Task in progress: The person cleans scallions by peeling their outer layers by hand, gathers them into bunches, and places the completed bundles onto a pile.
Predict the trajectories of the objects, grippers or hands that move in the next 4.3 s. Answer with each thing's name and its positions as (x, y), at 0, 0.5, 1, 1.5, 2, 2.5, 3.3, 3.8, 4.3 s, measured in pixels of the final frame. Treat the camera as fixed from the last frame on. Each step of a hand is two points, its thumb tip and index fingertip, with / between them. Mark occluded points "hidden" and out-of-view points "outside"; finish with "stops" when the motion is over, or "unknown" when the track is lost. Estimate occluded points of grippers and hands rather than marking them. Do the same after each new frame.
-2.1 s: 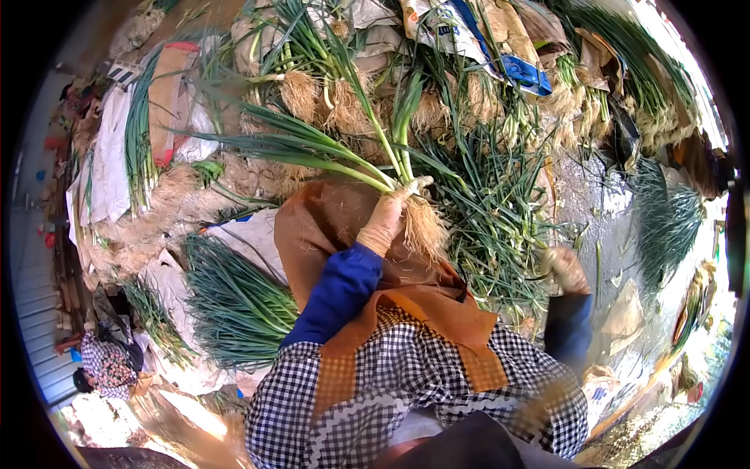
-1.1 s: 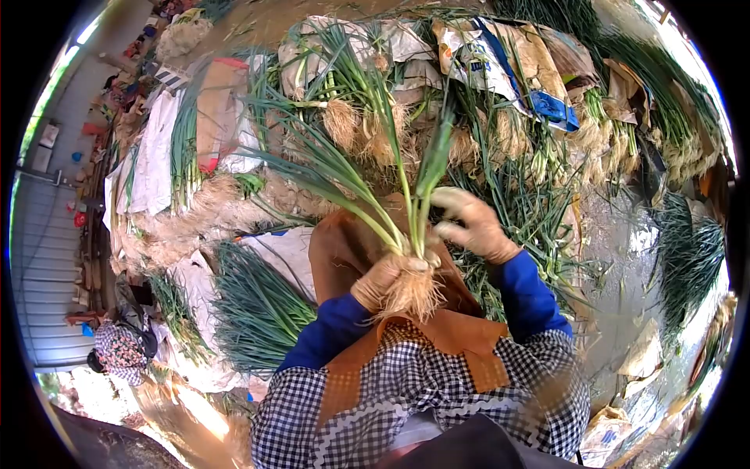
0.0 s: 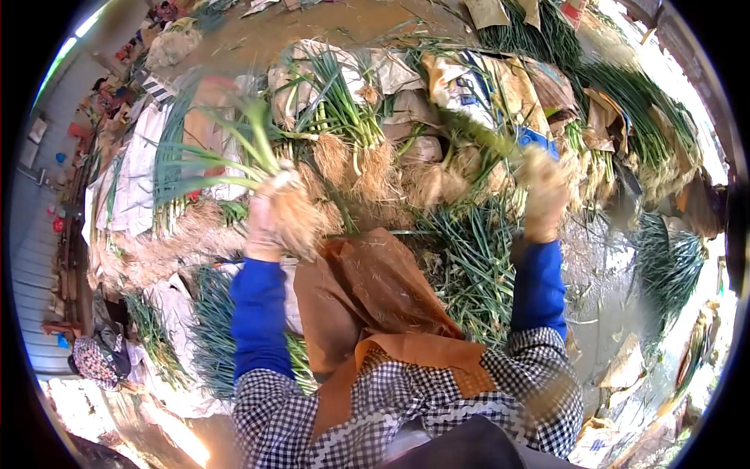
bunch of scallions: (264, 174) (358, 244) (385, 247) (386, 251) (393, 249) (386, 247) (383, 245) (386, 250) (390, 252)
thin scallion: (498, 143) (422, 219) hidden hidden hidden hidden hidden hidden hidden
left hand: (286, 176)/(289, 164) (385, 257)/(386, 247) (422, 265)/(423, 256) (421, 264)/(417, 259) (434, 272)/(429, 265) (411, 262)/(417, 258) (405, 258)/(416, 249) (414, 271)/(421, 267) (426, 272)/(426, 265)
right hand: (520, 158)/(519, 153) (434, 237)/(444, 232) (442, 230)/(437, 239) (536, 283)/(543, 282) (425, 225)/(430, 225) (518, 279)/(526, 274) (494, 259)/(485, 265) (438, 312)/(440, 313) (412, 207)/(428, 205)

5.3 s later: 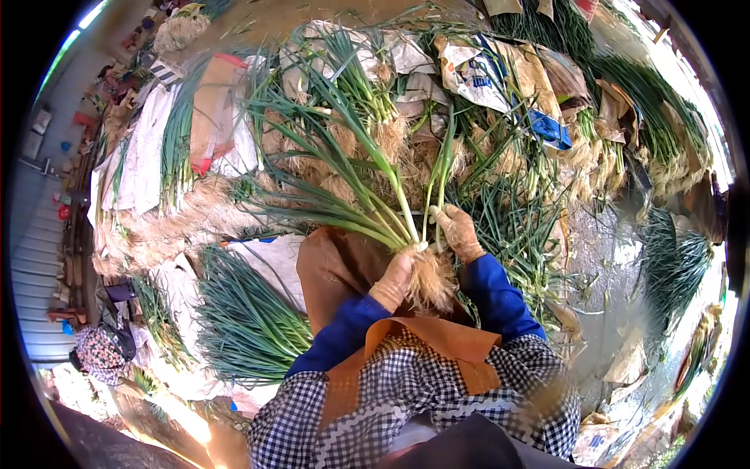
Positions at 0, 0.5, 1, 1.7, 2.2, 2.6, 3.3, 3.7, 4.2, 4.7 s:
bunch of scallions: (398, 229) (401, 232) (367, 212) (268, 182) (384, 221) (388, 220) (384, 220) (380, 219) (378, 219) (374, 218)
long leafy scallion: hidden hidden (350, 96) (414, 125) (407, 158) hidden hidden hidden hidden hidden
left hand: (418, 242)/(427, 245) (422, 245)/(431, 247) (390, 245)/(401, 229) (308, 186)/(312, 174) (421, 233)/(427, 226) (422, 232)/(427, 229) (418, 232)/(423, 228) (415, 234)/(423, 222) (406, 229)/(417, 224) (398, 228)/(412, 223)
right hand: (433, 210)/(435, 220) (442, 248)/(445, 253) (466, 240)/(467, 228) (434, 161)/(423, 147) (418, 184)/(430, 190) (495, 226)/(509, 225) (507, 264)/(514, 253) (419, 178)/(420, 186) (488, 260)/(502, 255) (426, 206)/(418, 214)

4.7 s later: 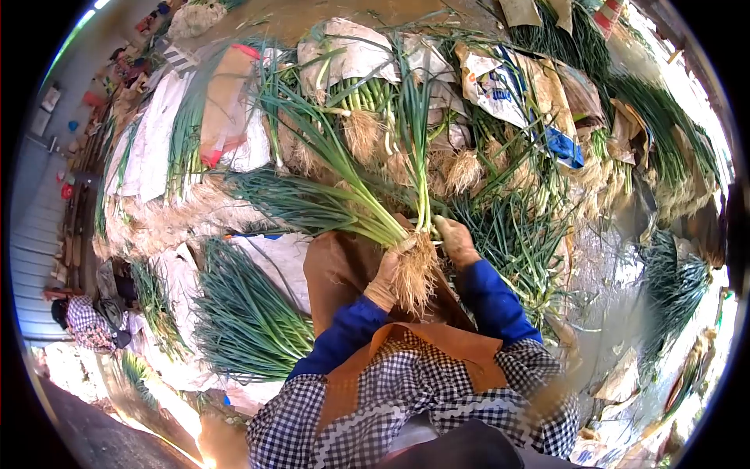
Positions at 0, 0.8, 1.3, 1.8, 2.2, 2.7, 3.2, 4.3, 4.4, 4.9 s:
bunch of scallions: (387, 225) (371, 225) (388, 223) (387, 223) (382, 223) (388, 224) (356, 209) (409, 234) stops
left hand: (411, 237)/(424, 233) (395, 246)/(413, 242) (417, 239)/(422, 229) (425, 238)/(424, 234) (415, 231)/(419, 226) (409, 248)/(422, 240) (379, 235)/(392, 206) (435, 258)/(447, 245) (436, 255)/(444, 243) (437, 251)/(447, 243)
right hand: (439, 216)/(430, 224) (390, 213)/(383, 222) (425, 209)/(416, 211) (428, 223)/(426, 216) (478, 209)/(467, 212) (424, 210)/(413, 204) (492, 200)/(498, 200) (451, 191)/(455, 193) (455, 192)/(463, 200) (452, 189)/(457, 198)

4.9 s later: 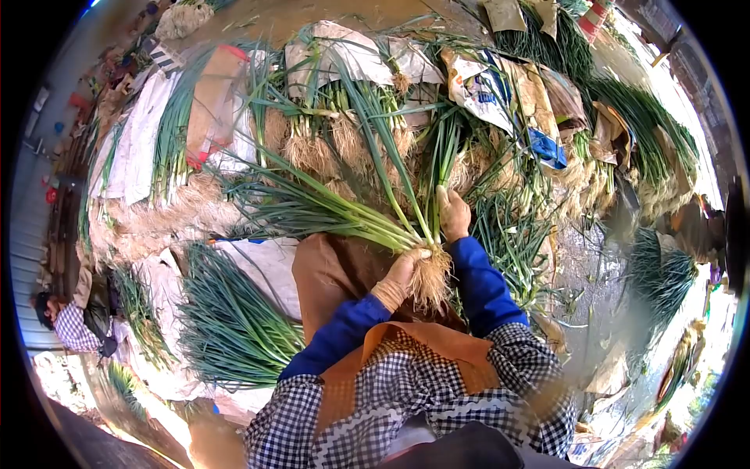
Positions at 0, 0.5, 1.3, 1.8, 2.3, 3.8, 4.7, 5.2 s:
bunch of scallions: (396, 232) (397, 228) (398, 231) (391, 223) (392, 223) (394, 228) (394, 230) (382, 205)
left hand: (427, 251)/(435, 243) (418, 245)/(432, 237) (414, 247)/(430, 243) (402, 239)/(417, 232) (402, 238)/(415, 234) (412, 244)/(422, 238) (416, 250)/(422, 243) (399, 235)/(412, 205)
right hand: (439, 190)/(444, 199) (475, 227)/(476, 222) (439, 214)/(431, 223) (456, 206)/(445, 208) (479, 266)/(477, 279) (455, 254)/(461, 262) (427, 242)/(434, 245) (458, 167)/(461, 163)

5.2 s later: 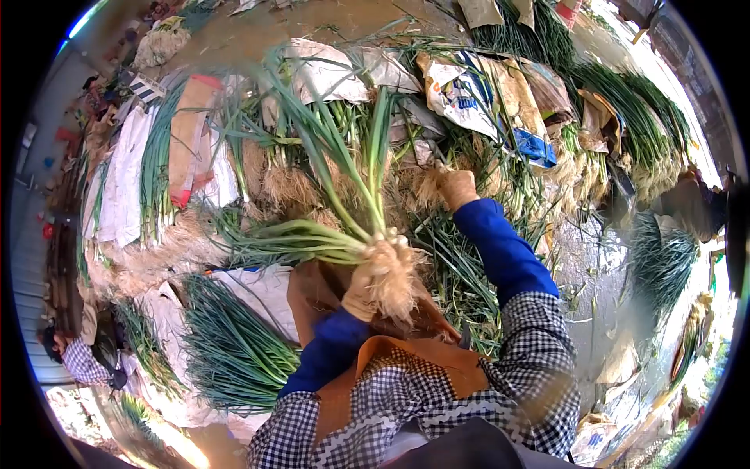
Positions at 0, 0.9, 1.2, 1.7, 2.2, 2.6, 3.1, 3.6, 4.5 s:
bunch of scallions: (361, 237) (398, 268) (403, 270) (404, 274) (408, 274) (405, 271) (399, 265) (406, 267) (402, 270)
scallion with roots: (443, 158) (446, 220) hidden hidden hidden hidden hidden hidden hidden
left hand: (382, 266)/(392, 234) (425, 298)/(431, 283) (429, 298)/(432, 284) (431, 299)/(435, 283) (428, 301)/(434, 285) (423, 297)/(429, 281) (412, 294)/(422, 276) stops
right hand: (441, 181)/(444, 176) (437, 239)/(452, 239) (432, 261)/(445, 264) (441, 256)/(449, 265) (473, 275)/(476, 268) (457, 341)/(461, 341) (453, 241)/(441, 250) (470, 268)/(474, 280) (438, 311)/(443, 319)

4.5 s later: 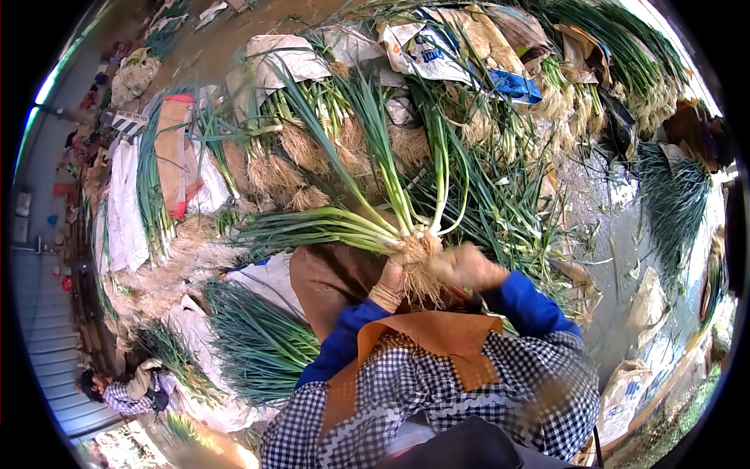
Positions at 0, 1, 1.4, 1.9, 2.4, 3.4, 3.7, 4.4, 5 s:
bunch of scallions: (393, 232) (391, 223) (402, 221) (378, 228) (350, 246) (403, 233) (399, 255) (165, 235) (137, 401)
left hand: (412, 253)/(420, 235) (397, 245)/(411, 225) (410, 249)/(421, 231) (388, 252)/(398, 235) (366, 276)/(378, 251) (404, 252)/(414, 239) (391, 254)/(403, 243) (191, 292)/(194, 267) (186, 360)/(181, 350)
right hand: (433, 267)/(442, 276) (444, 221)/(426, 225) (441, 220)/(443, 226) (431, 200)/(412, 205) (394, 294)/(392, 284) (443, 274)/(441, 290) (506, 285)/(499, 295) (282, 244)/(267, 216) (374, 187)/(384, 188)

